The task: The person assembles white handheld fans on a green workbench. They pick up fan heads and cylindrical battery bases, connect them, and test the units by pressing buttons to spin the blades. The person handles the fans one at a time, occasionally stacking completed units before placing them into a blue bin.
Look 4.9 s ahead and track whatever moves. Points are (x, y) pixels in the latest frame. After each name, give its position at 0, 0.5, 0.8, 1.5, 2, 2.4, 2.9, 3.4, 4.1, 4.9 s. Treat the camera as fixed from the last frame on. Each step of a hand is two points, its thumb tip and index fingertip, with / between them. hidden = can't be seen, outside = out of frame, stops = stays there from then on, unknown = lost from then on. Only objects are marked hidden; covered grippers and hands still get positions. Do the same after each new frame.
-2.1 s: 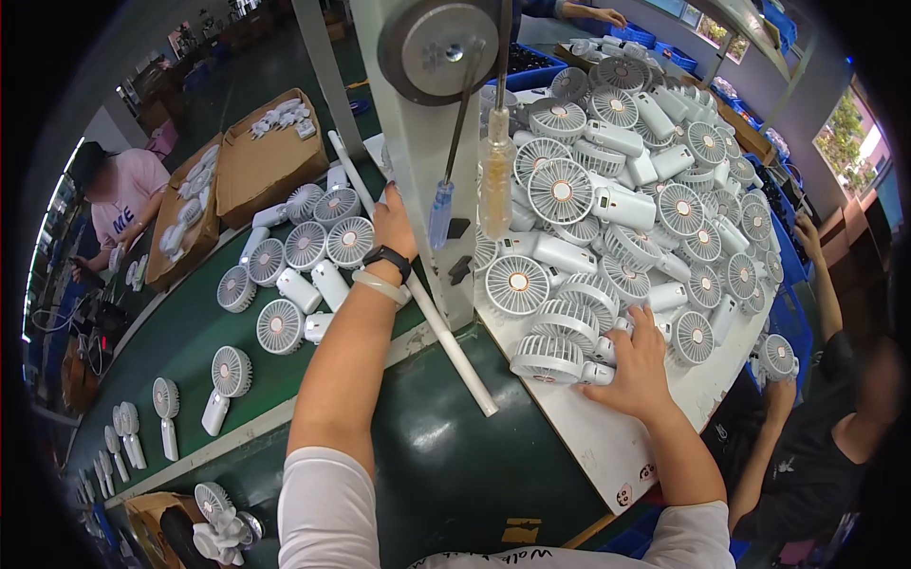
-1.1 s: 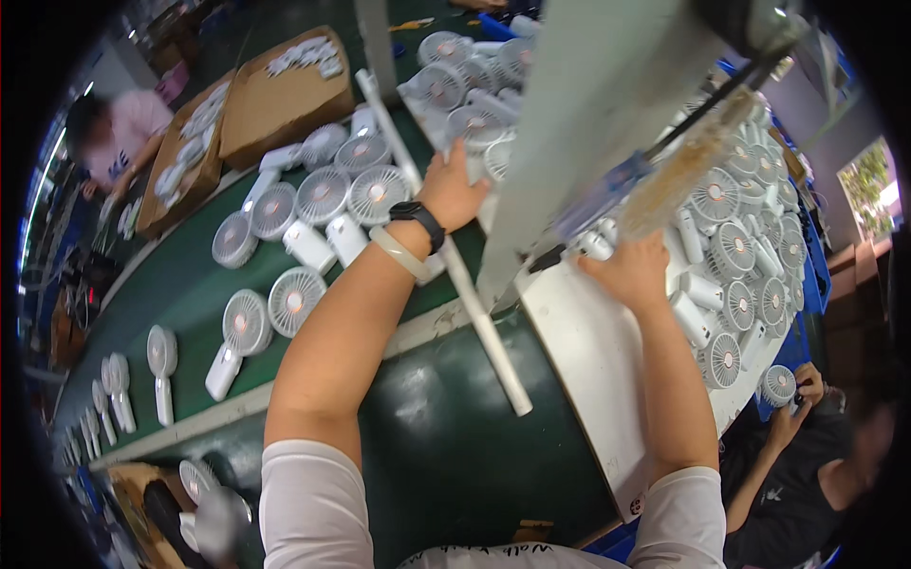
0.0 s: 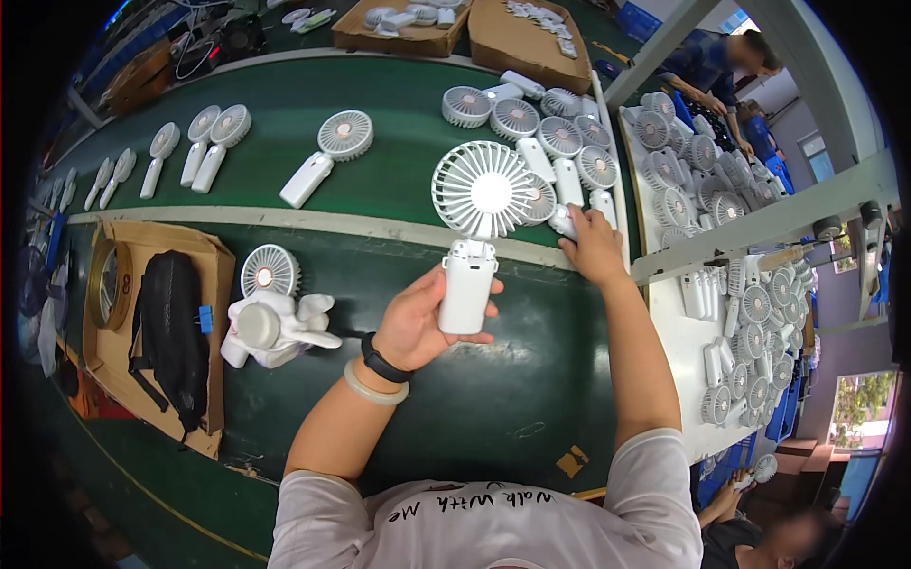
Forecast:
white handheld fan: (477, 228) (418, 243) (426, 247) (417, 242) (420, 246) (408, 240) (396, 235) (391, 244) stops
white handheld fan: (544, 208) (553, 334) (588, 320) stops
white handheld fan: (524, 135) (524, 135) (524, 135) (532, 139) (556, 276) (490, 223) (475, 230) (483, 230) (434, 239) (422, 223)
white handheld fan: (330, 152) (330, 152) (330, 152) (330, 152) (330, 152) (330, 152) (330, 152) (330, 152) (330, 152) (484, 186)
left hand: (441, 271)/(479, 258) (464, 296)/(450, 256) (450, 287)/(449, 259) (439, 289)/(445, 261) (443, 285)/(443, 256) (435, 283)/(429, 251) (441, 300)/(430, 277) (433, 312)/(422, 274) (425, 308)/(419, 253) (426, 307)/(410, 247)
right hand: (567, 243)/(574, 209) (581, 364)/(585, 324) (599, 315)/(592, 278) (557, 168)/(542, 170) (540, 338)/(539, 282) (529, 249)/(476, 231) (476, 268)/(471, 244) (468, 268)/(469, 239) (443, 288)/(441, 255) (498, 228)/(485, 203)

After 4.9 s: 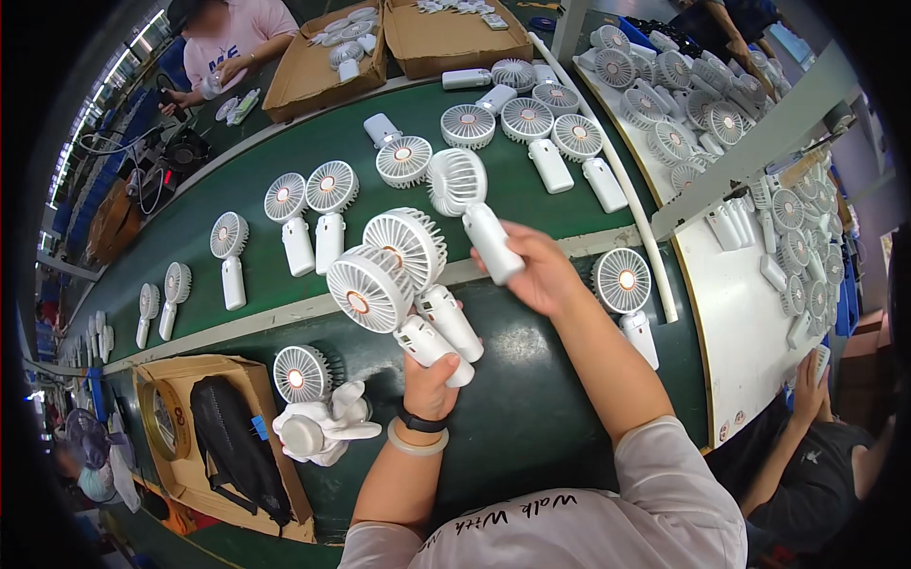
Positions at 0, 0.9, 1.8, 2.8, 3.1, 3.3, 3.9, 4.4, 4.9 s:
white handheld fan: (394, 313) (403, 317) (418, 322) (774, 268) (753, 222) (754, 227) (753, 239) stops
white handheld fan: (626, 302) (626, 302) (626, 302) (607, 295) (576, 298) (540, 285) (455, 302) stops
white handheld fan: (423, 275) (439, 287) (452, 288) (764, 241) (773, 218) (773, 220) hidden hidden hidden
white handheld fan: (471, 211) (501, 264) (506, 263) (741, 229) (782, 216) (786, 218) hidden hidden hidden
white handheld fan: (332, 206) (332, 206) (332, 206) (332, 206) (332, 206) (332, 206) (332, 206) (392, 213) (453, 288)
left hand: (458, 355)/(425, 297) (442, 373)/(446, 309) (485, 373)/(465, 312) (630, 392)/(636, 355) (577, 346)/(567, 319) (523, 338)/(554, 320) (470, 334)/(459, 302) (462, 334)/(444, 300) (461, 336)/(451, 303)
right hand: (503, 245)/(483, 221) (507, 311)/(492, 282) (506, 305)/(497, 272) (754, 282)/(748, 269) (743, 244)/(779, 232) (739, 249)/(777, 236) (576, 267)/(576, 240) (484, 225)/(465, 198) (535, 327)/(523, 280)

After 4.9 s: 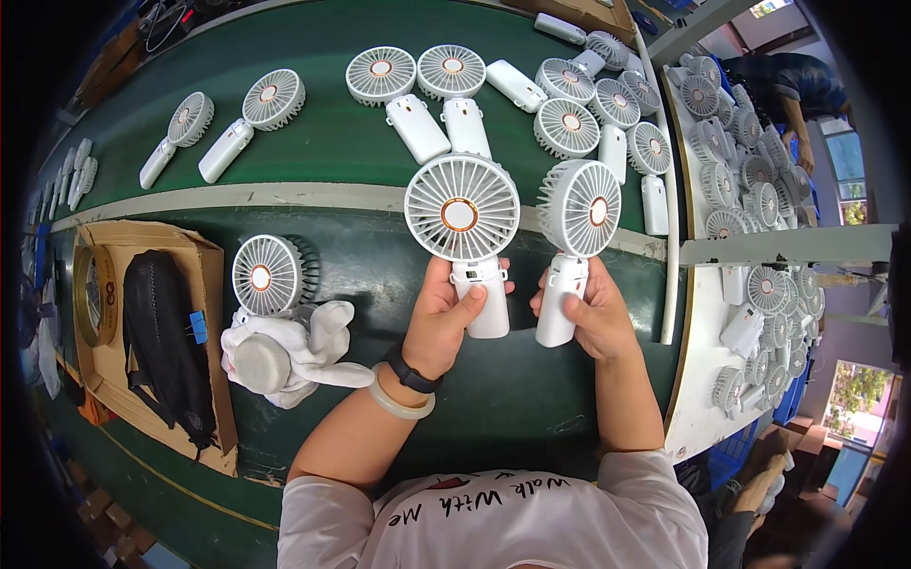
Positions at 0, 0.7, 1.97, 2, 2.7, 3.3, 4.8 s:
white handheld fan: (468, 238) (418, 238) (563, 357) (559, 350) (409, 243) (414, 251) (405, 264)
white handheld fan: (574, 239) (554, 214) (595, 299) (590, 293) (453, 217) (458, 222) (453, 242)
white handheld fan: (396, 97) (396, 97) (432, 112) (432, 115) (642, 209) (591, 199) (593, 250)
left hand: (484, 285)/(478, 244) (494, 310)/(477, 268) (532, 371)/(548, 305) (535, 373)/(549, 307) (471, 334)/(479, 252) (485, 340)/(483, 257) (468, 370)/(507, 277)
right hand: (568, 303)/(558, 248) (541, 265)/(546, 217) (458, 169)/(471, 127) (454, 167)/(470, 125) (630, 253)/(566, 212) (552, 244)/(555, 207) (528, 325)/(554, 255)

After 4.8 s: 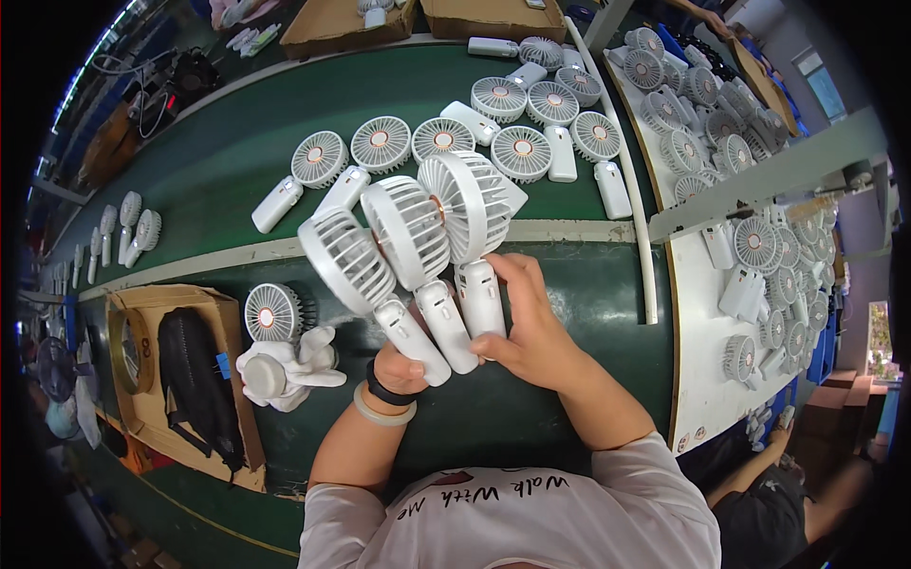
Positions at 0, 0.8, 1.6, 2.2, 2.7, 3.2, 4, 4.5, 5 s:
white handheld fan: (370, 289) (669, 278) (796, 296) hidden hidden hidden hidden hidden hidden
white handheld fan: (421, 265) (699, 300) (785, 282) hidden hidden hidden hidden hidden hidden
white handheld fan: (473, 245) (716, 325) (772, 270) hidden hidden hidden hidden hidden hidden
white handheld fan: (450, 148) (461, 160) (491, 269) (471, 243) (435, 261) (423, 258) (404, 249) (408, 256) (388, 261)
white handheld fan: (366, 161) (366, 161) (366, 161) (366, 161) (366, 161) (442, 139) (499, 186) (490, 208) (488, 206)
left hand: (420, 366)/(454, 285) (511, 219)/(502, 183) (471, 333)/(493, 296) (437, 291)/(489, 281) (461, 299)/(457, 271) (458, 299)/(448, 262) (449, 306)/(427, 263) (465, 317)/(459, 298) (457, 324)/(441, 299)
right hand: (475, 323)/(486, 257) (723, 356)/(686, 299) (796, 303)/(782, 281) (781, 226)/(788, 207) (719, 256)/(741, 244) (446, 189)/(454, 141) (527, 219)/(483, 214) (484, 249)/(479, 222) (483, 248)/(478, 222)

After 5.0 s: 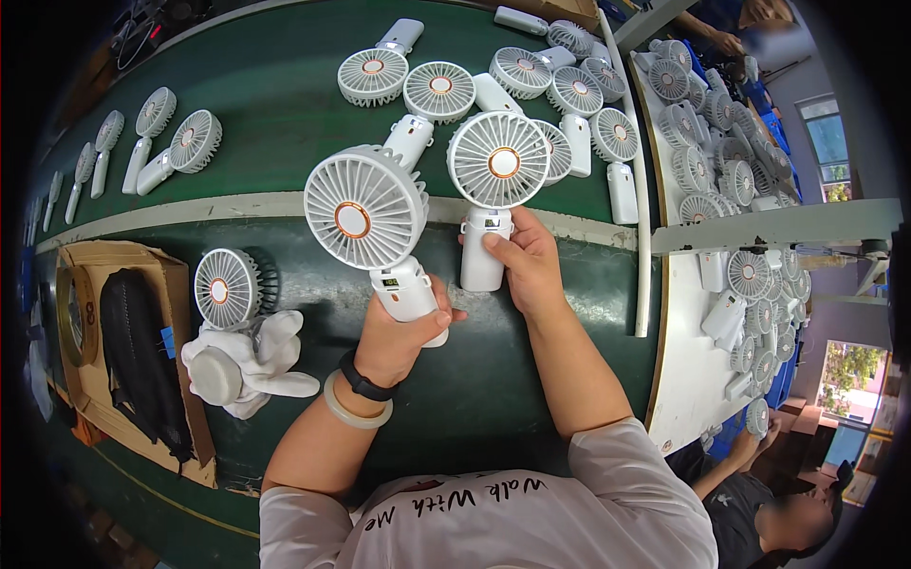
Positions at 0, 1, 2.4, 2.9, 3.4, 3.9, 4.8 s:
white handheld fan: (380, 239) (346, 263) (391, 245) (392, 246) (406, 266) (611, 321) (692, 399)
white handheld fan: (495, 189) (364, 193) (446, 215) (450, 218) (463, 225) (592, 264) (704, 363)
white handheld fan: (428, 110) (432, 103) (531, 198) (525, 209) (528, 212) (549, 232) (713, 335)
white handheld fan: (185, 149) (185, 149) (185, 149) (185, 149) (185, 149) (185, 149) (379, 128)
left hand: (449, 321)/(432, 290) (433, 319)/(390, 260) (428, 337)/(433, 263) (438, 341)/(428, 265) (463, 357)/(443, 265) (549, 397)/(541, 321) (314, 150)/(306, 121)
right hand: (487, 237)/(481, 206) (395, 182)/(391, 152) (520, 247)/(509, 216) (501, 259)/(498, 221) (501, 263)/(502, 224) (598, 356)/(529, 269) (669, 417)/(692, 371)

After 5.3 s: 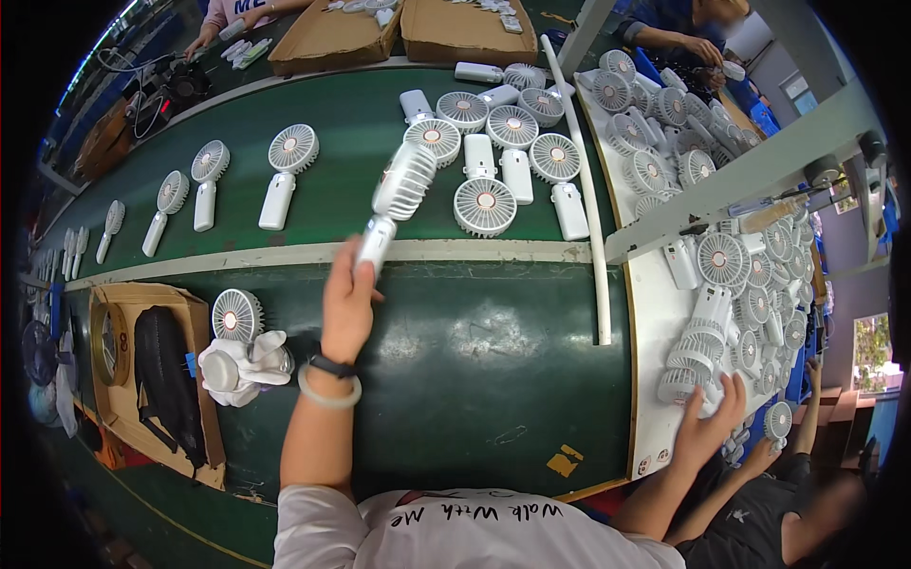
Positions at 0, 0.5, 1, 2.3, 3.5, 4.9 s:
white handheld fan: (394, 206) (378, 273) (428, 377) stops
white handheld fan: (484, 192) (484, 192) (501, 285) (384, 245) (345, 241) (355, 254)
white handheld fan: (428, 132) (428, 132) (428, 132) (503, 284) (422, 184) (378, 218)
left hand: (371, 263)/(357, 238) (362, 321)/(397, 315) (434, 337)/(427, 281) (406, 286)/(389, 251) (385, 276)/(366, 249) (397, 303)/(396, 257)
right hand: (692, 392)/(719, 373) (473, 231)/(503, 183) (561, 305)/(522, 250) (565, 290)/(525, 267) (479, 202)/(417, 219) (412, 257)/(405, 227)

